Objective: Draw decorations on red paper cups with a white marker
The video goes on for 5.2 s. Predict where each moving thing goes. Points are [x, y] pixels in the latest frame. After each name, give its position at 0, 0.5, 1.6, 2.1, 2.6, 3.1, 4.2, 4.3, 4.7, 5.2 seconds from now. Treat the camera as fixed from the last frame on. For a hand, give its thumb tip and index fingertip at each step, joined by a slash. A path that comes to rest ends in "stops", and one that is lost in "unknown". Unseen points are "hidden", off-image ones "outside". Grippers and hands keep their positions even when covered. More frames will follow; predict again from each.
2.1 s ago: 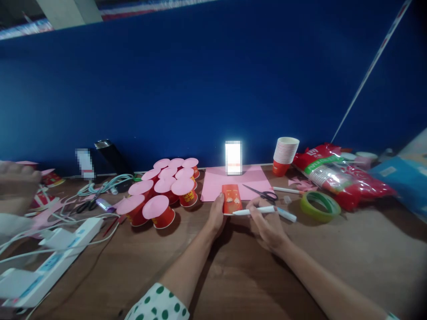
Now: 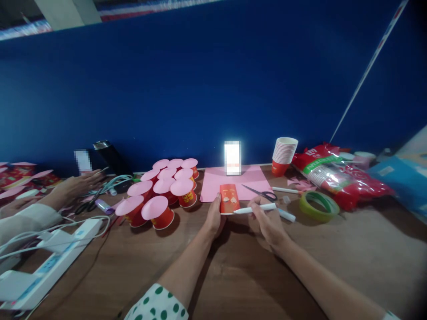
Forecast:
white marker: [255, 209] [254, 209] [252, 211] [255, 208] [257, 207] [259, 200] [247, 210] [245, 209] [242, 211] [241, 212]
left hand: [221, 192]/[230, 193] [222, 193]/[231, 195] [221, 193]/[229, 198] [222, 193]/[230, 197] [221, 192]/[229, 195] [218, 193]/[227, 192] [212, 194]/[222, 195] stops
right hand: [251, 202]/[251, 211] [251, 203]/[250, 212] [249, 206]/[248, 213] [252, 203]/[251, 211] [255, 200]/[253, 209] [256, 198]/[251, 194] [242, 208]/[238, 198] [241, 210]/[237, 198] [240, 214]/[233, 200] [238, 214]/[233, 202]

